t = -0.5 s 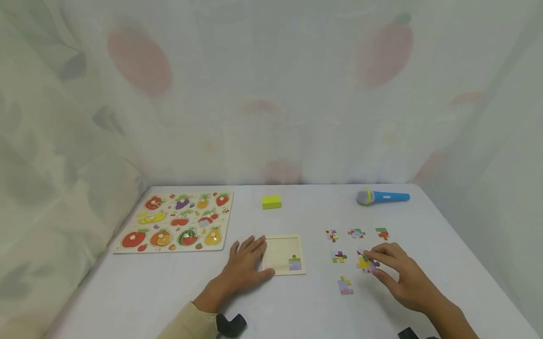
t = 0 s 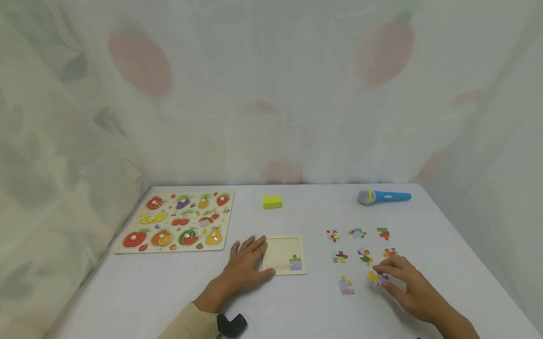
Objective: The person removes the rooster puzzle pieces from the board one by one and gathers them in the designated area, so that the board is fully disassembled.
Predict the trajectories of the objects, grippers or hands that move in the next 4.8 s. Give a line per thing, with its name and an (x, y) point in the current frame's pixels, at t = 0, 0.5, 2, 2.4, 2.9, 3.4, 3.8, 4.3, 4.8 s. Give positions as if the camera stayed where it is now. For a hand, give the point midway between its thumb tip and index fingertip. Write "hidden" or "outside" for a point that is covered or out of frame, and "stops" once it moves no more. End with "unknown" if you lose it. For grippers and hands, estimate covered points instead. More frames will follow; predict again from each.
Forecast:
right hand: (373, 279) (370, 286) (307, 238) (289, 246) (288, 255) (287, 261) (286, 264) (287, 263) (288, 260)

